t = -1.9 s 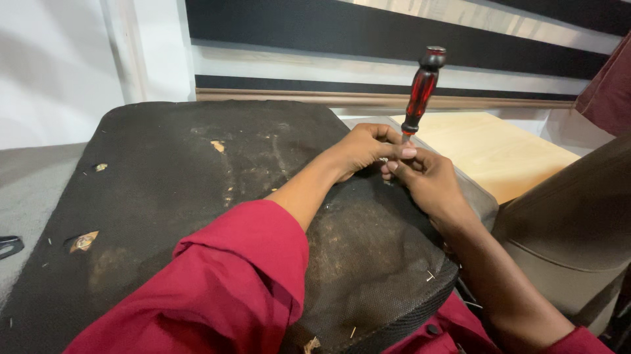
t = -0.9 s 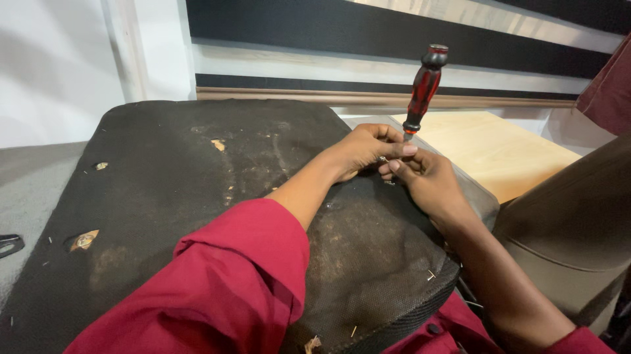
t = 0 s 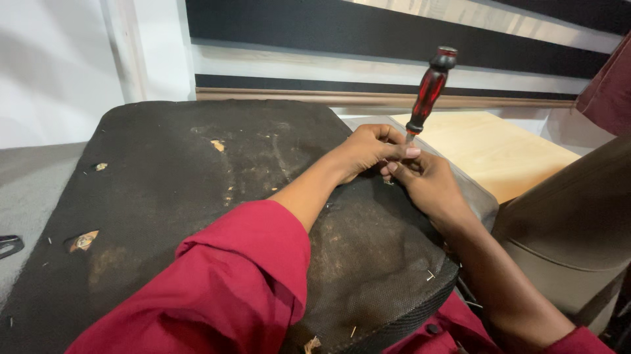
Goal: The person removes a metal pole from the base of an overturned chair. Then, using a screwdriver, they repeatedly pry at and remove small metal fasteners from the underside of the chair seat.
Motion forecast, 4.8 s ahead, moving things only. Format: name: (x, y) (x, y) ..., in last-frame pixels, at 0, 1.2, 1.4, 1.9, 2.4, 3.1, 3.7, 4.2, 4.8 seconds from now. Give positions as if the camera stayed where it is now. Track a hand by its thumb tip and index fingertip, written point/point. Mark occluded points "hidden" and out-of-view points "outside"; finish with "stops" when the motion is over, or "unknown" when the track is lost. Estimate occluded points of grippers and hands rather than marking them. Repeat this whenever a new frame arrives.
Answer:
red and black screwdriver: (421, 110) (406, 108) (410, 107) (410, 108) (418, 109) (417, 109) (412, 108) (400, 108) (403, 108)

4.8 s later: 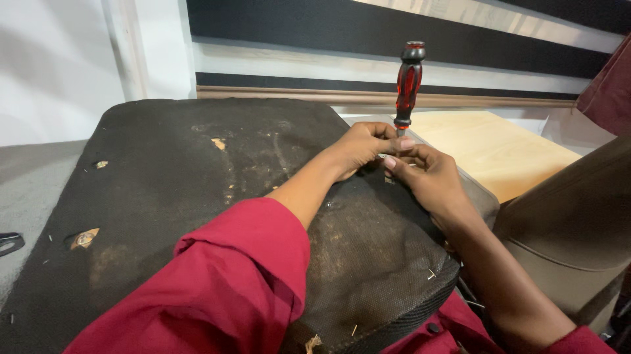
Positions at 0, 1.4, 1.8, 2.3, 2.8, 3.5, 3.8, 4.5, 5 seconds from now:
red and black screwdriver: (404, 107) (423, 110) (417, 108) (424, 109) (426, 110) (421, 109) stops
left hand: (410, 141)/(402, 145) (415, 144)/(410, 145) (413, 138)/(414, 145) (408, 136)/(411, 143) (413, 144)/(411, 146) (415, 143)/(414, 148) (415, 144)/(410, 147) (415, 142)/(414, 147) (415, 141)/(409, 149)

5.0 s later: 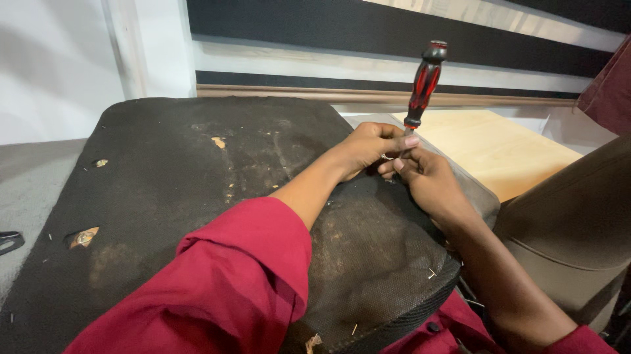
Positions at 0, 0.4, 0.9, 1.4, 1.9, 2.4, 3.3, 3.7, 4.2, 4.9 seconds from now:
red and black screwdriver: (417, 106) (414, 106) (361, 119) (359, 114) (362, 113) (365, 114) (419, 106) (428, 105) (428, 107) (422, 105)
left hand: (416, 140)/(409, 148) (414, 140)/(409, 147) (411, 134)/(403, 148) (399, 119)/(409, 143) (395, 146)/(408, 144) (402, 150)/(403, 146) (420, 142)/(407, 128) (424, 142)/(412, 127) (424, 142)/(410, 129) (421, 140)/(407, 138)
right hand: (395, 162)/(387, 160) (398, 158)/(390, 156) (394, 162)/(387, 159) (391, 162)/(385, 158) (386, 168)/(386, 167) (394, 160)/(388, 161) (392, 168)/(391, 169) (400, 170)/(403, 168) (404, 171)/(408, 171) (403, 161)/(407, 163)

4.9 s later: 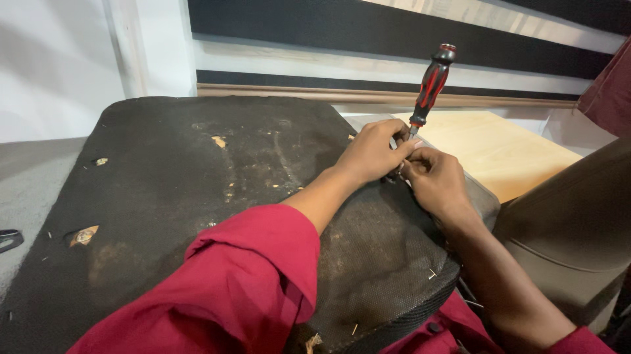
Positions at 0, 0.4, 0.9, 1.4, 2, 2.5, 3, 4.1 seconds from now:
red and black screwdriver: (422, 107) (421, 106) (428, 109) (435, 111) (429, 110) (422, 108) (424, 108) (416, 108)
left hand: (421, 142)/(407, 140) (417, 137)/(422, 147) (416, 139)/(417, 145) (417, 144)/(419, 146) (418, 146)/(417, 147) (417, 137)/(419, 145) (419, 139)/(416, 146) (419, 141)/(410, 147)
right hand: (403, 163)/(407, 165) (401, 162)/(399, 168) (396, 163)/(391, 162) (398, 160)/(393, 152) (396, 164)/(392, 159) (397, 163)/(393, 156) (397, 163)/(392, 156) (393, 164)/(390, 163)

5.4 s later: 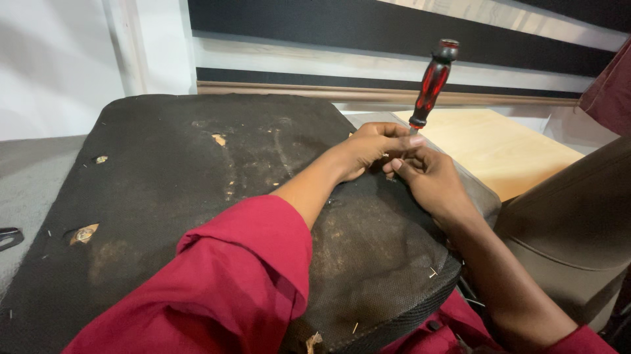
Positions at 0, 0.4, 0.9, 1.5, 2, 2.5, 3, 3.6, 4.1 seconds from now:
red and black screwdriver: (423, 106) (429, 108) (428, 107) (431, 107) (434, 109) (431, 106) (431, 107) (435, 108) (442, 111)

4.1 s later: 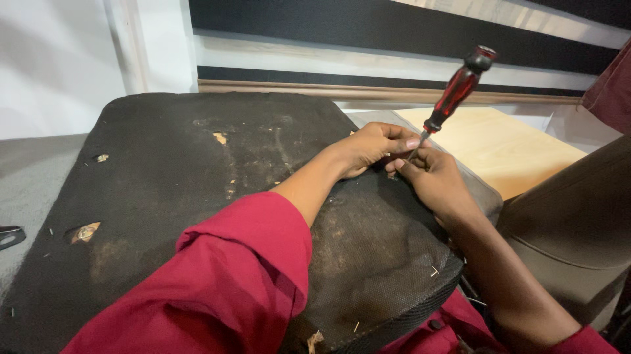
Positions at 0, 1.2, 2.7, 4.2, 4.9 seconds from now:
red and black screwdriver: (443, 111) (435, 107) (423, 105) (374, 104) (365, 104)
left hand: (420, 140)/(424, 145) (418, 140)/(420, 142) (421, 141)/(417, 146) (385, 110)/(389, 135) (378, 109)/(383, 130)
right hand: (398, 161)/(393, 159) (398, 159)/(395, 154) (396, 161)/(392, 164) (390, 173)/(392, 166) (390, 170)/(385, 163)

